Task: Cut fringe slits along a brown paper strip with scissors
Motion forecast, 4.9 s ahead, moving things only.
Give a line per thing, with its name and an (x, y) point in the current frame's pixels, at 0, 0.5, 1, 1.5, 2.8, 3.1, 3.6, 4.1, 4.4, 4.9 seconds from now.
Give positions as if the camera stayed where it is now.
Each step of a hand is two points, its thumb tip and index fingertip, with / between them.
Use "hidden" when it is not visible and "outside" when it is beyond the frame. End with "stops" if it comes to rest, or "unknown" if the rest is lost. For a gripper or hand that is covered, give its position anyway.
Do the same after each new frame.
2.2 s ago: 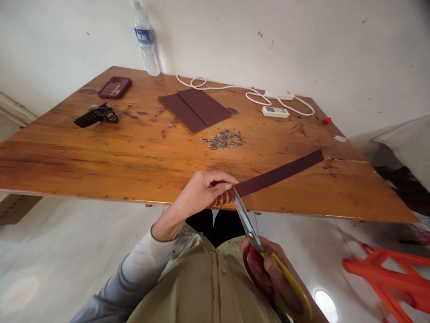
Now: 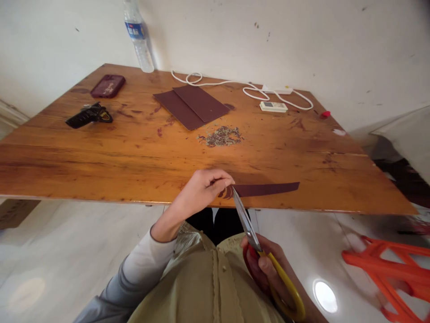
long brown paper strip: (259, 190) (254, 190) (258, 197) (258, 202) (257, 191) (256, 187) (257, 186) (253, 177) (252, 177) (251, 169)
scissors with red and yellow handles: (257, 249) (257, 248) (255, 244) (259, 244) (262, 231) (266, 229) (265, 222) (262, 222) (263, 224) (259, 225)
left hand: (231, 181)/(231, 192) (228, 185)/(227, 193) (220, 187)/(221, 195) (221, 187)/(220, 196) (218, 181)/(219, 191) (219, 178)/(218, 189) (215, 176)/(218, 186) (217, 177)/(220, 181) (215, 182)/(217, 186) (211, 176)/(215, 181)
right hand: (258, 254)/(242, 252) (264, 252)/(243, 250) (260, 246)/(242, 253) (261, 246)/(245, 252) (264, 235)/(249, 240) (260, 230)/(250, 224) (264, 233)/(251, 226) (261, 220)/(250, 225) (262, 219)/(248, 231) (262, 215)/(257, 246)

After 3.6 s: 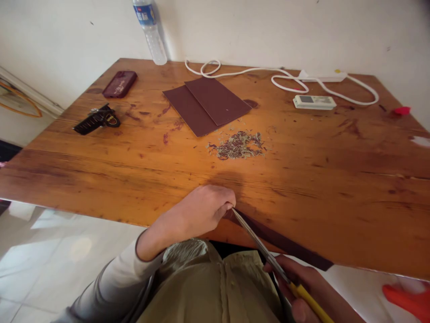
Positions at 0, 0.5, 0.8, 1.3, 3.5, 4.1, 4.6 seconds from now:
long brown paper strip: (281, 242) (272, 217) (271, 213) (269, 203) (266, 200) stops
scissors with red and yellow handles: (288, 282) (282, 281) (283, 284) (278, 283) (266, 284) (267, 277) (258, 261)
left hand: (224, 202)/(226, 217) (227, 202)/(230, 208) (224, 207)/(226, 211) (219, 199)/(224, 207) (220, 191)/(225, 197) (253, 189)/(240, 193) (249, 185)/(240, 186)
right hand: (285, 309)/(265, 276) (282, 281)/(265, 276) (283, 284)/(261, 282) (284, 274)/(272, 311) (282, 261)/(252, 304) (283, 290)/(243, 258) (271, 265)/(237, 244)

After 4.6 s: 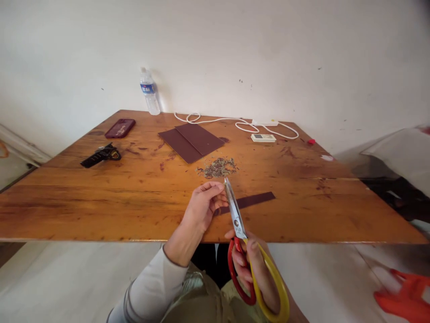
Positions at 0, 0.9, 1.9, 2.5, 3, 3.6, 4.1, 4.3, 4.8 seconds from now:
scissors with red and yellow handles: (243, 242) (249, 231) (245, 226) (234, 223) (238, 230) (241, 237) (255, 228) (257, 228) (267, 232)
left hand: (228, 186)/(223, 190) (230, 178)/(225, 182) (227, 177)/(221, 180) (222, 175)/(217, 179) (223, 179)/(217, 183) (225, 184)/(220, 186) (224, 189)/(221, 188) (226, 207)/(226, 199) (231, 201)/(228, 199)
right hand: (249, 237)/(227, 239) (252, 228)/(231, 228) (253, 224)/(228, 228) (234, 217)/(221, 227) (238, 227)/(224, 231) (234, 226)/(227, 236) (246, 219)/(238, 225) (249, 221)/(239, 225) (263, 224)/(248, 225)

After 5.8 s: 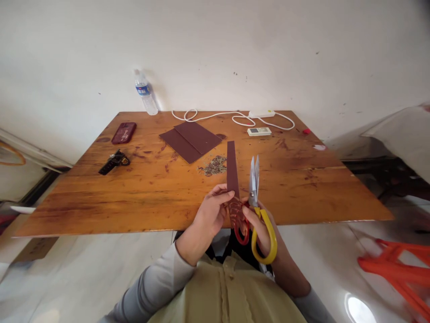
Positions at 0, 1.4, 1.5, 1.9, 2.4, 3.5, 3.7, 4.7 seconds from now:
long brown paper strip: (232, 179) (228, 186) (226, 183) (224, 178) (232, 172) (235, 171) (236, 171) (238, 174)
scissors with red and yellow handles: (255, 210) (264, 217) (264, 217) (266, 218) (263, 221) (255, 234) stops
left hand: (240, 195)/(231, 190) (237, 187)/(229, 189) (237, 187)/(229, 189) (236, 185)/(229, 190) (240, 192)/(237, 196) (236, 189)/(230, 199) (236, 189)/(229, 199) (241, 193)/(233, 201)

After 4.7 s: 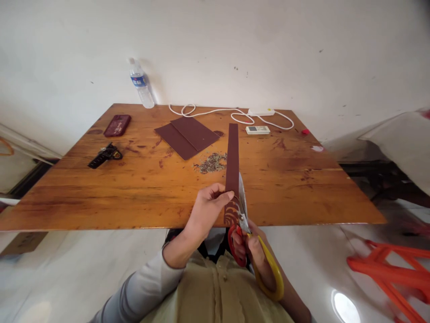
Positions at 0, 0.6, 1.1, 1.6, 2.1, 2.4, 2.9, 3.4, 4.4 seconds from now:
long brown paper strip: (232, 173) (237, 170) (247, 167) (252, 169) (257, 176) (257, 177) (254, 188) (250, 175) (248, 178)
scissors with red and yellow handles: (247, 234) (246, 236) (246, 234) (245, 235) (246, 238) (245, 238) (245, 240) (247, 244) (249, 245)
left hand: (235, 193)/(226, 201) (233, 193)/(224, 199) (235, 191)/(229, 198) (234, 191)/(229, 197) (230, 192)/(225, 197) (228, 190)/(224, 195) (228, 192)/(224, 193) (220, 186)/(216, 187) (217, 185)/(214, 194)
right hand: (250, 234)/(239, 240) (254, 238)/(230, 229) (252, 237)/(230, 228) (256, 238)/(229, 230) (251, 241)/(229, 232) (249, 242)/(229, 233) (249, 244)/(229, 237) (254, 254)/(230, 238) (250, 253)/(234, 247)

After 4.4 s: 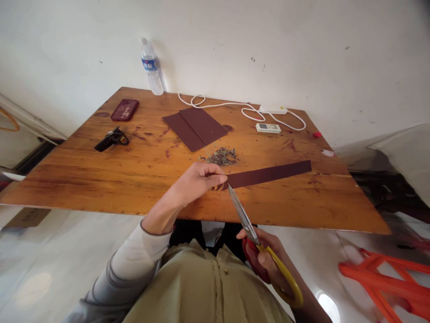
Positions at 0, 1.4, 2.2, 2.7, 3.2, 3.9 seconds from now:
long brown paper strip: (262, 175) (269, 172) (272, 151) (267, 153) (260, 160) (260, 164)
left hand: (228, 179)/(224, 187) (236, 181)/(232, 189) (245, 179)/(243, 186) (246, 180)/(245, 190) (246, 182)/(244, 190) (245, 181)/(241, 191)
right hand: (258, 250)/(239, 242) (263, 249)/(242, 241) (259, 247)/(235, 235) (256, 243)/(233, 229) (252, 238)/(234, 232) (254, 239)/(234, 237)

